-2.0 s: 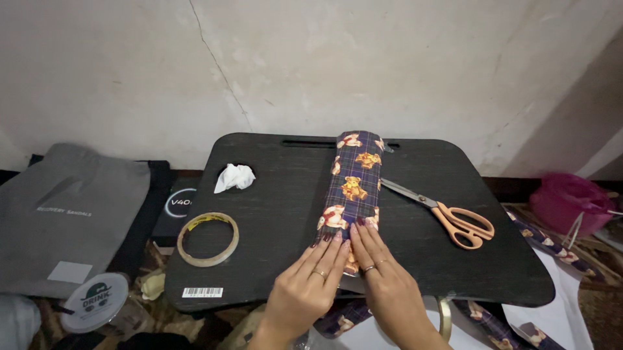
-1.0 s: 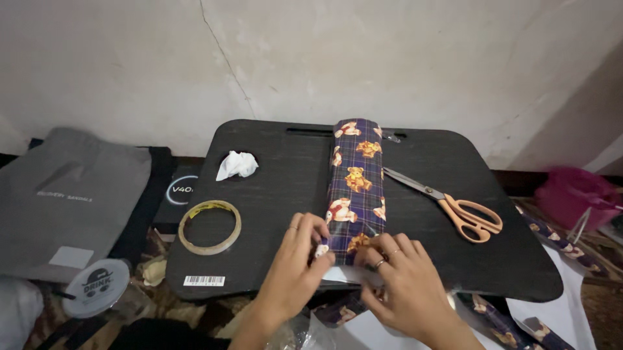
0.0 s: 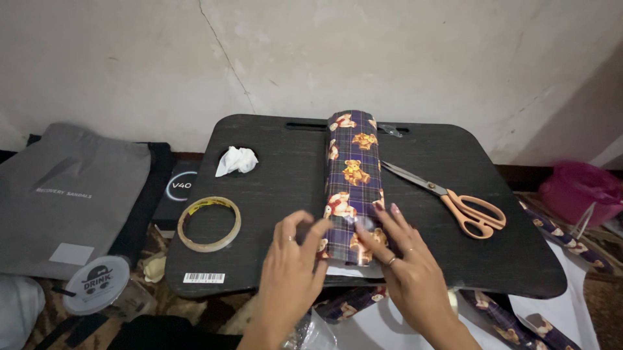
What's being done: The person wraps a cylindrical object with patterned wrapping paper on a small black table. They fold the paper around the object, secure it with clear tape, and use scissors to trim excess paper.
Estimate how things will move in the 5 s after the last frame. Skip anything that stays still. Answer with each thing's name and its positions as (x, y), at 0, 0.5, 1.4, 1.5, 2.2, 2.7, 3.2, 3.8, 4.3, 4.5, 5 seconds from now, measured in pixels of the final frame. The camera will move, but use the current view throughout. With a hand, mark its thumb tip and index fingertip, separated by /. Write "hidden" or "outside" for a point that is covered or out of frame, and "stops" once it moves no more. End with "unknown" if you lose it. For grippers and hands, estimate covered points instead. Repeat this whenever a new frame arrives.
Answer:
cylinder wrapped in teddy bear plaid paper: (353, 181) (353, 178) (351, 174) (353, 171) (351, 174) (354, 167) (347, 164) (349, 160) stops
left hand: (323, 262)/(325, 226) (335, 257)/(340, 237) (337, 238)/(314, 230) (338, 240)/(317, 226) (340, 243)/(318, 221) (337, 219)/(351, 170) (342, 224)/(350, 171) (336, 205)/(351, 164) (340, 205)/(351, 158) (339, 205)/(351, 158) (332, 204)/(350, 161)
right hand: (386, 263)/(358, 231) (373, 267)/(359, 245) (349, 236)/(348, 194) (348, 236)/(350, 194) (362, 242)/(346, 190) (369, 237)/(354, 193) (366, 225)/(362, 182) (358, 217)/(359, 177) (364, 209)/(358, 167) stops

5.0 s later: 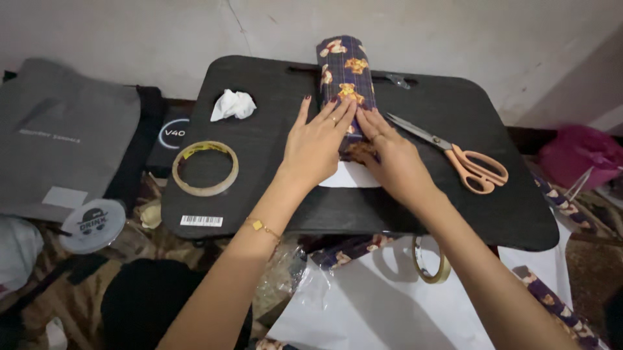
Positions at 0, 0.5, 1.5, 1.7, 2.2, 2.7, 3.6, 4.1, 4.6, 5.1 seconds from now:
cylinder wrapped in teddy bear plaid paper: (348, 95) (348, 92) (345, 91) (345, 96) (342, 94) (339, 93) (332, 91) (335, 92) (336, 93) (344, 87)
left hand: (330, 147)/(351, 102) (335, 156)/(299, 119) (332, 157)/(306, 150) (333, 147)/(316, 150) (323, 157)/(324, 164) (334, 159)/(334, 165) (325, 172)/(309, 175) (318, 171)/(320, 173) (323, 162)/(314, 156) (351, 152)/(361, 109)
right hand: (362, 158)/(360, 111) (359, 155)/(372, 104) (368, 151)/(380, 145) (365, 148)/(382, 115) (338, 144)/(331, 110) (331, 141)/(322, 108) (329, 146)/(320, 111) (329, 151)/(316, 108) (332, 160)/(313, 111) (381, 142)/(399, 140)

